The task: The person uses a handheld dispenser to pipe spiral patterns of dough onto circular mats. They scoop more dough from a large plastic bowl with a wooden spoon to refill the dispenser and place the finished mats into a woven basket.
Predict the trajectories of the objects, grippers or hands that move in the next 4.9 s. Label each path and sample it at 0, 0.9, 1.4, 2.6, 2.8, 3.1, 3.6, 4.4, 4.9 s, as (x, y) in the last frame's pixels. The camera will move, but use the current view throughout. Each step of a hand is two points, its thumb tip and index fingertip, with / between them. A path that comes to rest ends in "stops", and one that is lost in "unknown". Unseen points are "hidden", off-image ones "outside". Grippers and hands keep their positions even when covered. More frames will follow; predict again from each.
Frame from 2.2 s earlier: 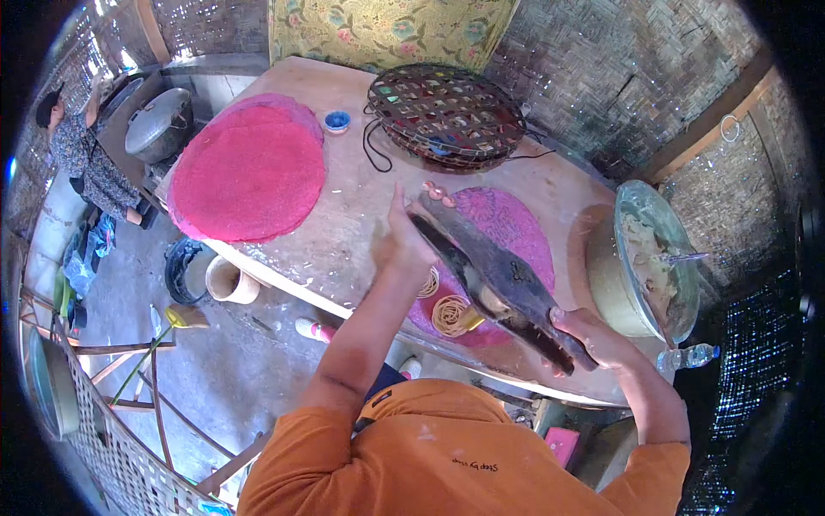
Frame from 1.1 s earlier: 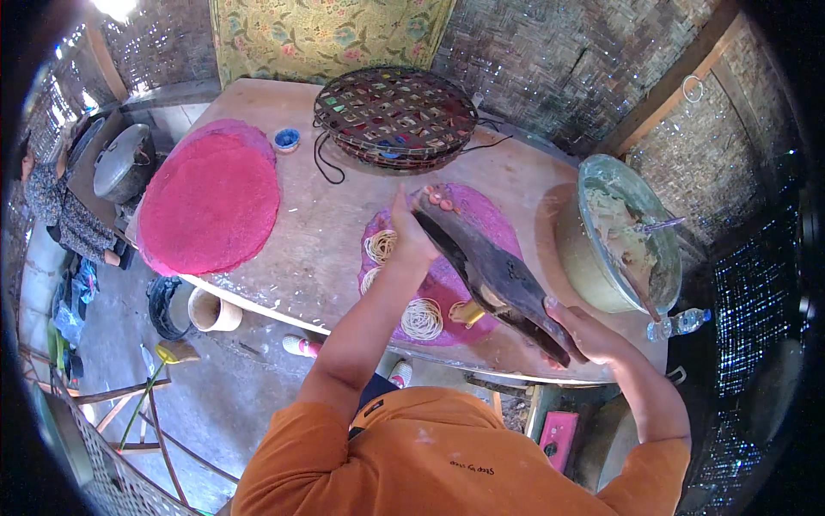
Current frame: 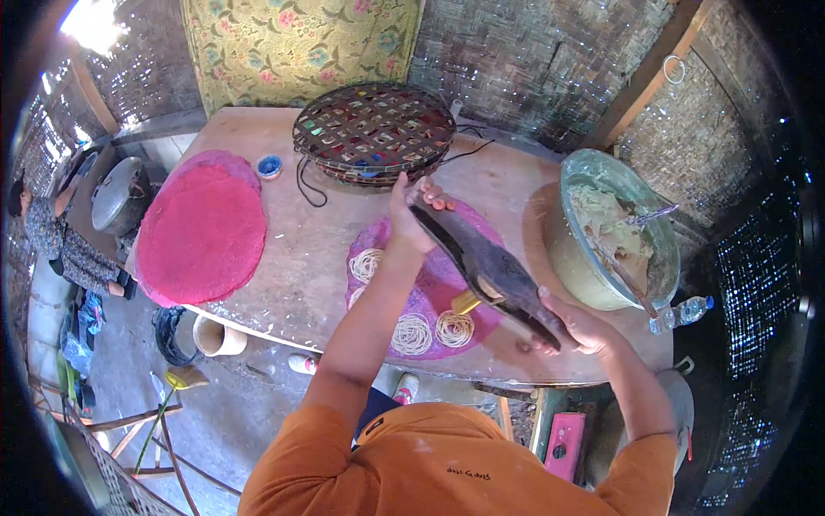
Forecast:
wooden dough press half with brass barrel: (478, 289) (503, 274) (489, 272) (506, 254) (524, 261) (526, 261) (526, 259) (553, 259) (511, 320)
wooden dough press half with white plunger: (498, 270) (516, 258) (499, 262) (516, 240) (532, 250) (538, 253) (543, 246) (569, 254) (493, 292)
left hand: (401, 172)/(421, 189) (438, 170)/(449, 186) (426, 178)/(434, 194) (444, 166)/(448, 180) (469, 179)/(471, 191) (483, 179)/(500, 186) (510, 252)/(512, 261) (519, 254)/(524, 230) (510, 328)/(516, 328)
right hand: (543, 290)/(531, 325) (557, 282)/(551, 317) (531, 285)/(525, 310) (550, 257)/(555, 292) (562, 266)/(565, 296) (567, 275)/(566, 308) (575, 272)/(564, 306) (603, 293)/(580, 305) (550, 243)/(538, 266)

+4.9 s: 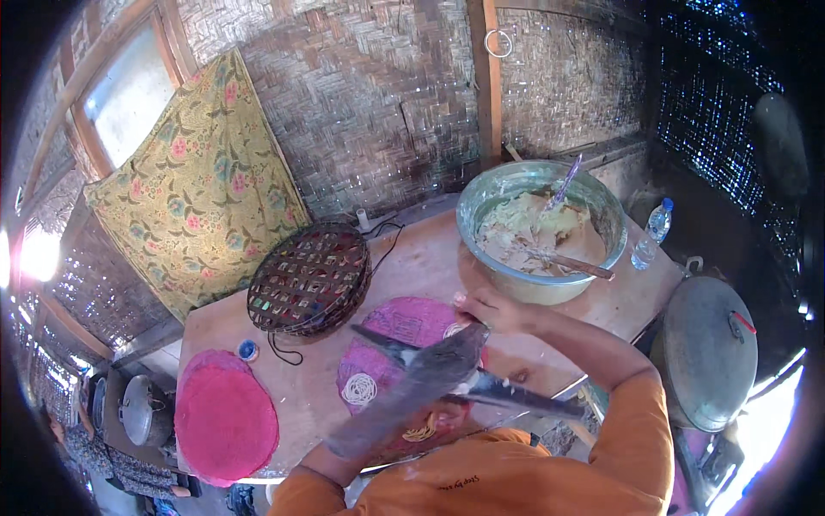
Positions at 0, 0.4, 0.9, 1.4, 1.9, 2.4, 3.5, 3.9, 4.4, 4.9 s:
wooden dough press half with brass barrel: (454, 383) (430, 359) (337, 256) (357, 264) (346, 283) (347, 293) (378, 279) (391, 280) (376, 279) (367, 268)
wooden dough press half with white plunger: (438, 366) (385, 312) (456, 212) (382, 296) (378, 306) (385, 306) (304, 329) (304, 320) (294, 329) (334, 331)
flat wooden spoon: (572, 263) (572, 263) (572, 263) (575, 240) (559, 272) (556, 264) (444, 278) (442, 269) (448, 273) (403, 239)
left hand: (456, 390)/(464, 386) (439, 367)/(445, 349) (349, 252)/(347, 225) (387, 269)/(366, 246) (367, 284)/(350, 266) (372, 293)/(345, 274) (399, 292)/(383, 257) (388, 276)/(376, 249) (389, 294)/(367, 259) (392, 264)/(370, 250)
right hand: (456, 302)/(467, 321) (380, 335)/(364, 305) (556, 175)/(538, 176) (591, 240)/(589, 239) (578, 274)/(575, 272) (567, 266)/(557, 263) (502, 290)/(478, 271) (473, 285)/(453, 268) (485, 285)/(462, 266) (463, 295)/(448, 262)

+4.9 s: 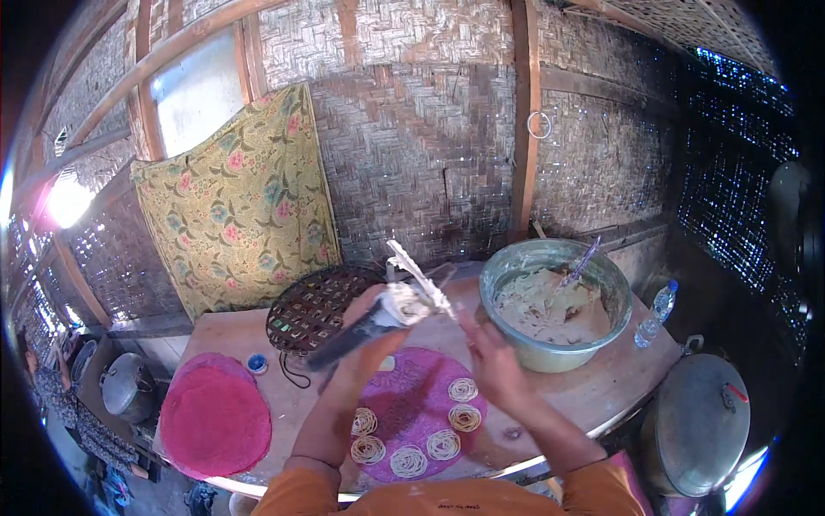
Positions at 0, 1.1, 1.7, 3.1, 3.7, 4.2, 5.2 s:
wooden dough press half with brass barrel: (394, 312) (375, 300) (438, 391) (382, 393) (381, 396) (377, 399) (422, 393)
wooden dough press half with white plunger: (355, 361) (363, 362) (353, 288) (401, 349) (388, 370) (385, 373) (429, 374)
flat wooden spoon: (433, 292) (485, 279) (567, 337) stops
left hand: (418, 313)/(400, 297) (393, 306)/(380, 284) (360, 304)/(369, 306) (299, 313)/(342, 297) (300, 348)/(318, 343) (295, 346)/(311, 342) (347, 344)/(361, 348)
right hand: (475, 348)/(468, 317) (505, 330)/(500, 323) (459, 348)/(398, 375) (462, 364)/(441, 416) (424, 371)/(439, 405) (419, 378)/(436, 406) (457, 370)/(474, 404)

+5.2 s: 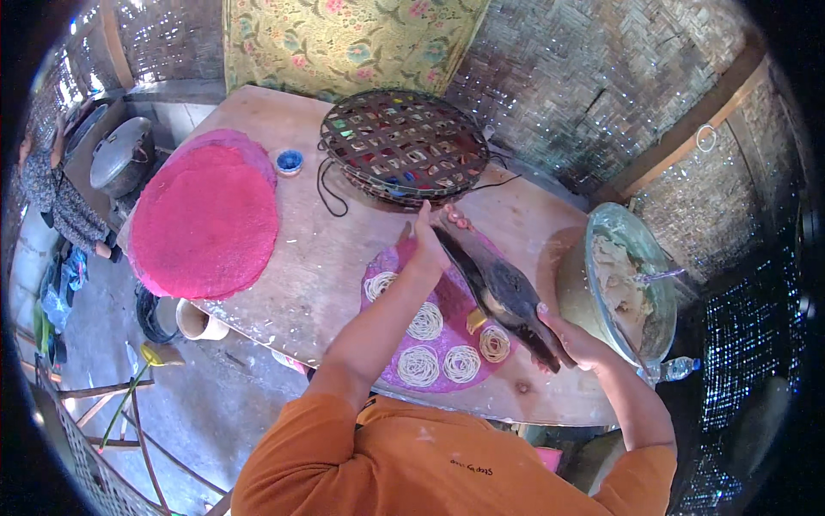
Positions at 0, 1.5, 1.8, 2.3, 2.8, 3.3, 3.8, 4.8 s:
wooden dough press half with brass barrel: (487, 302) (500, 279) (501, 267) (503, 270) (486, 273) (475, 308) (524, 288) (433, 147)
wooden dough press half with white plunger: (509, 286) (515, 267) (517, 258) (517, 260) (498, 262) (501, 279) (571, 375) (476, 221)
left hand: (427, 192)/(444, 208) (443, 166)/(455, 187) (447, 161)/(456, 181) (449, 161)/(458, 182) (431, 162)/(442, 185) (500, 322)/(507, 291) (533, 346)/(548, 317) (462, 170)/(449, 141)
right hand: (543, 305)/(529, 346) (547, 285)/(538, 322) (551, 280)/(544, 316) (552, 283)/(547, 318) (528, 283)/(518, 314) (565, 291)/(558, 285) (545, 394)/(564, 337) (627, 338)/(632, 337)

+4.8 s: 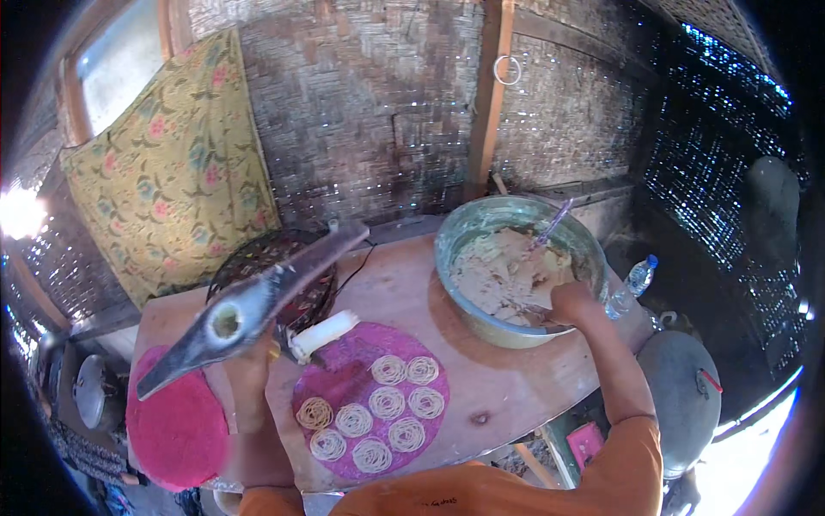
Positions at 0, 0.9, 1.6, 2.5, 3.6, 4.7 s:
wooden dough press half with brass barrel: (235, 320) (250, 322) (384, 316) (346, 339) (322, 300) (322, 395)
wooden dough press half with white plunger: (299, 346) (298, 346) (297, 321) (249, 374) (257, 354) (428, 357)
flat wooden spoon: (541, 313) (540, 315) (489, 311) (379, 368) (365, 314) (554, 317)
left hand: (261, 322)/(245, 305) (270, 322)/(257, 312) (399, 330)/(382, 295) (346, 341)/(325, 317) (331, 297)/(314, 281) (350, 408)/(346, 379)
right hand: (550, 309)/(558, 302) (551, 319)/(546, 317) (551, 295)/(529, 281) (424, 362)/(395, 346) (437, 348)/(419, 327) (420, 402)/(414, 308)

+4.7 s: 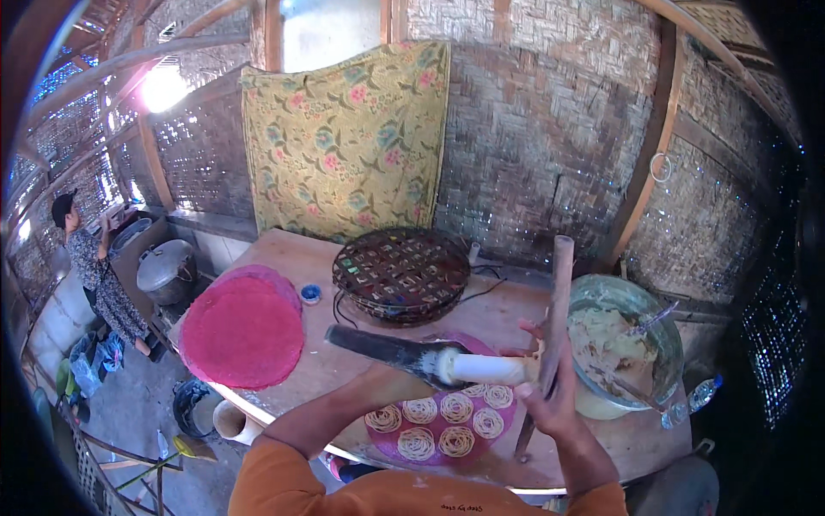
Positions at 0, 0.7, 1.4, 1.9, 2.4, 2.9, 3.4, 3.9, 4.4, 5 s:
wooden dough press half with brass barrel: (432, 364) (450, 391) (606, 395) (586, 384) (596, 395) (611, 435) (618, 436) (621, 425) (571, 396) (545, 383)
wooden dough press half with white plunger: (544, 361) (505, 389) (648, 424) (636, 407) (634, 419) (671, 442) (658, 467) (656, 458) (623, 414) (606, 408)
round purple mat: (441, 405) (441, 405) (444, 402) (439, 400) (409, 401) (419, 396) (446, 394) stops
left hand: (448, 385)/(459, 360) (445, 424)/(450, 401) (381, 456)/(383, 449) (363, 442)/(369, 430) (349, 354)/(344, 342) (446, 345)/(444, 343) (505, 366)/(509, 361) (363, 411)/(360, 406) (393, 442)/(400, 433) (245, 266)/(231, 244)
right hand: (523, 392)/(548, 322) (520, 443)/(481, 414) (603, 471)/(566, 409) (575, 466)/(534, 403) (594, 490)/(562, 423) (587, 489)/(559, 422) (598, 505)/(574, 438) (608, 495)/(581, 437) (488, 424)/(446, 387) (420, 396)/(395, 376)

